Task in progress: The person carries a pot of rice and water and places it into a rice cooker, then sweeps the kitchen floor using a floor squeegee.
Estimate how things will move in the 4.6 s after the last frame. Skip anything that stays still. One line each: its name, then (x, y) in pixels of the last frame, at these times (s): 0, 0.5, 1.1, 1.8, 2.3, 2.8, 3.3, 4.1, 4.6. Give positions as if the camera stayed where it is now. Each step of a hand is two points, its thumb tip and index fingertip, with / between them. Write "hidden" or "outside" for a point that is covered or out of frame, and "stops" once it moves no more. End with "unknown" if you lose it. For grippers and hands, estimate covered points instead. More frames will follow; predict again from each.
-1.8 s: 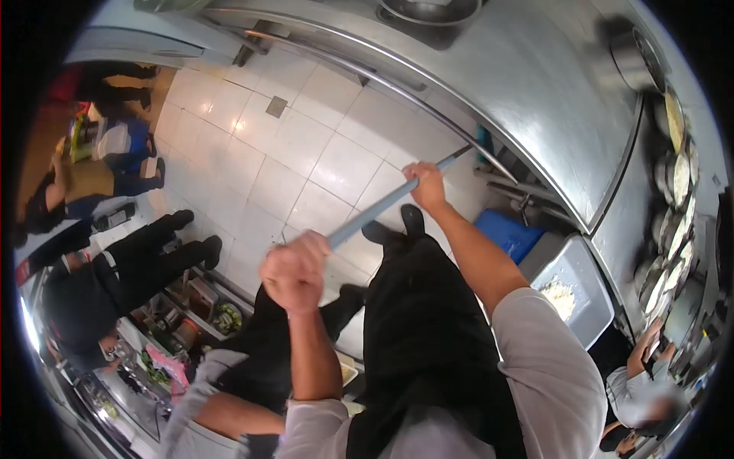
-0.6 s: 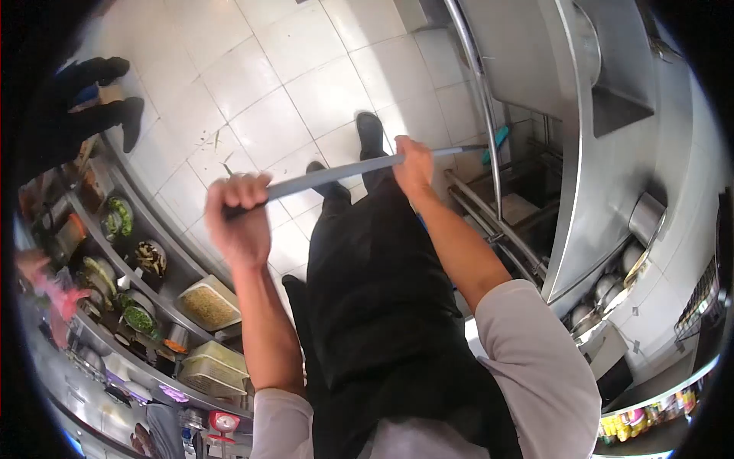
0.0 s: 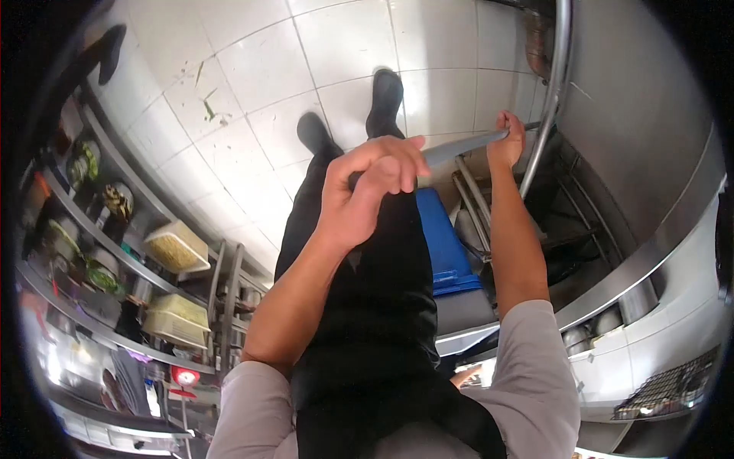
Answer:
grey-handled broom with teal head: (464, 145) (281, 262) (249, 305) (355, 233) (404, 306) outside (213, 444) hidden hidden
left hand: (398, 164)/(399, 194) (155, 386)/(176, 392) (152, 442)/(171, 440) (205, 439)/(234, 436) outside unknown
right hand: (500, 114)/(502, 111) (317, 201)/(318, 199) (292, 223)/(281, 220) (384, 124)/(376, 122) (398, 134)/(398, 134) (312, 309)/(287, 283) (200, 252)/(180, 249) (328, 157)/(222, 133) unknown

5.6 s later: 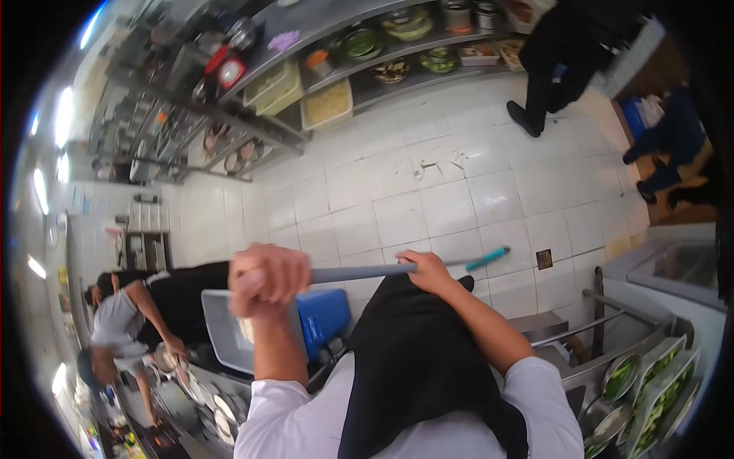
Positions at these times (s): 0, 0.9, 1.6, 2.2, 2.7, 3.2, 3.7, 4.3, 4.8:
grey-handled broom with teal head: (393, 270) (330, 219) (348, 273) (297, 272) (248, 285) (217, 268) (210, 235) (238, 162) (265, 150)
left hand: (257, 272)/(262, 294) (222, 245)/(241, 262) (313, 301)/(325, 320) (251, 319)/(269, 332) (154, 355)/(167, 366) (185, 276)/(191, 282) (136, 269)/(145, 278) (171, 176)/(177, 188) (194, 144)/(201, 160)
right hand: (405, 262)/(399, 253) (359, 231)/(361, 227) (352, 282)/(363, 275) (305, 277)/(318, 271) (271, 290)/(281, 285) (236, 276)/(241, 270) (239, 239)/(246, 238) (255, 175)/(265, 174) (286, 163)/(297, 166)

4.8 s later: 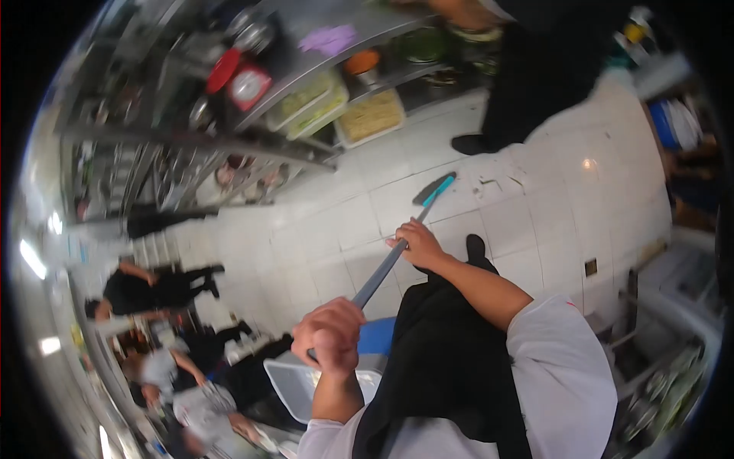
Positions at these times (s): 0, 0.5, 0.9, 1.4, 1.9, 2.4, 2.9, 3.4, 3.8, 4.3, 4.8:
grey-handled broom with teal head: (395, 255) (490, 273) (594, 250) (567, 292) (603, 338) (648, 287) (653, 308) (654, 326) (684, 260) (673, 270) (684, 271)
left hand: (327, 325)/(342, 339) (548, 366)/(524, 364) (640, 351)/(615, 356) (634, 344)/(613, 354) outside (675, 352)/(661, 354) (696, 338)/(684, 344) (702, 334)/(693, 335) unknown
right hand: (389, 239)/(403, 240) (445, 253)/(452, 254) (542, 227)/(544, 229) (524, 269)/(522, 255) (560, 287)/(565, 282) (612, 250)/(619, 247) (622, 274)/(625, 270) (619, 307)/(625, 301) (652, 228)/(657, 224) (640, 263)/(647, 256) (656, 264)/(660, 260)

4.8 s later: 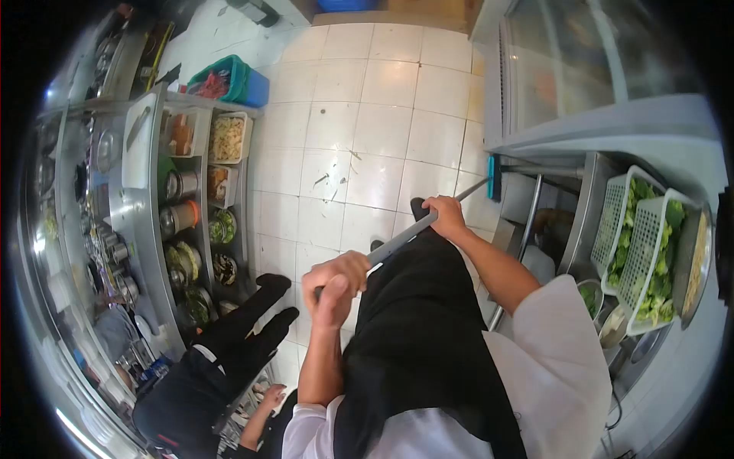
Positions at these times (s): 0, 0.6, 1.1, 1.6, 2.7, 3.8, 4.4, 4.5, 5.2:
grey-handled broom with teal head: (417, 227) (362, 241) (350, 331) (318, 405) (238, 279) (290, 205) (285, 154) (284, 161) (279, 178)
left hand: (340, 280)/(340, 296) (276, 338)/(282, 339) (315, 454)/(313, 446) outside (239, 298)/(241, 299) (357, 190)/(343, 205) (337, 170)/(320, 173) (341, 189)/(323, 190) (331, 208)/(313, 214)
right hand: (424, 213)/(420, 205) (387, 224)/(374, 217) (369, 265)/(358, 268) (329, 362)/(319, 369) (255, 278)/(253, 271) (314, 206)/(316, 207) (308, 155)/(301, 160) (307, 166)/(302, 170) (305, 198)/(302, 192)

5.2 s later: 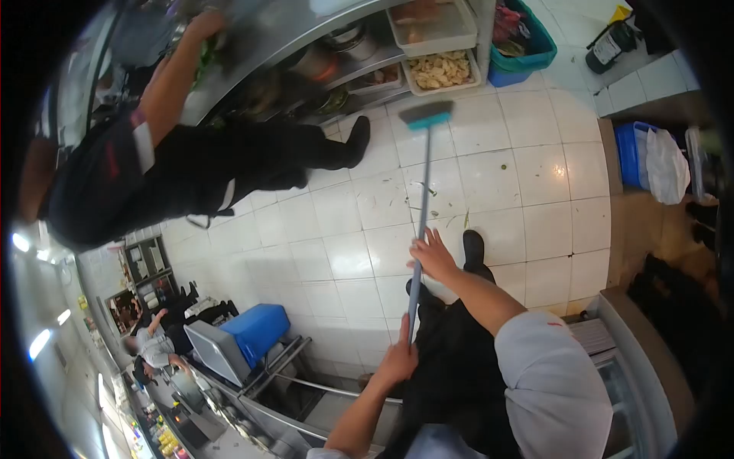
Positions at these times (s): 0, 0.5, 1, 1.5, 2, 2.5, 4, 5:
grey-handled broom with teal head: (422, 224) (412, 243) (293, 393) (282, 324) (257, 375) (360, 351) (360, 403) (485, 364)
left hand: (412, 344)/(399, 313) (396, 369)/(384, 336) outside (288, 374)/(285, 381) (246, 455)/(249, 453) (327, 449)/(342, 440) outside outside
right hand: (410, 262)/(415, 252) (397, 283)/(405, 272) (302, 364)/(315, 362) (291, 299)/(293, 293) (270, 346)/(277, 341) (361, 301)/(376, 302) (357, 347)/(361, 345) (463, 285)/(469, 283)

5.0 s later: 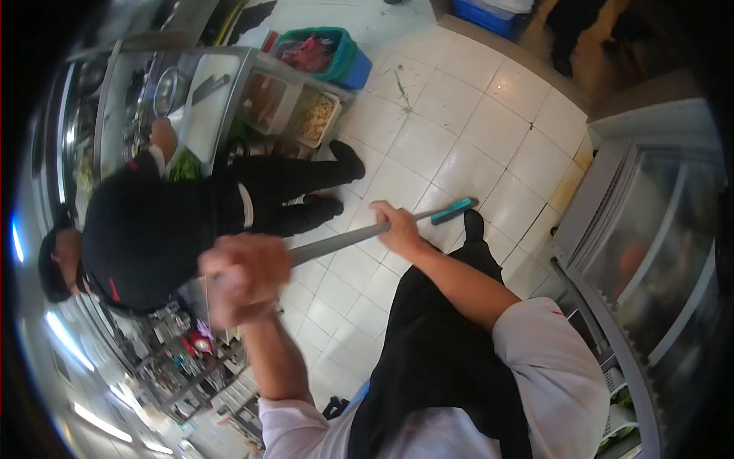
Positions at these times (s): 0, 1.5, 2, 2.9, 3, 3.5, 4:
grey-handled broom with teal head: (366, 233) (493, 94) (448, 79) (437, 72) (442, 60) (442, 14) (368, 7)
left hand: (232, 275)/(244, 296) (425, 23)/(419, 41) (338, 20)/(330, 32) (254, 34)/(252, 49) (232, 20)/(228, 39) outside outside/(251, 15)
right hand: (375, 214)/(374, 209) (498, 125)/(498, 117) (454, 97)/(451, 89) (405, 68)/(403, 62) (408, 57)/(405, 50) (451, 38)/(443, 29) (373, 39)/(362, 28)

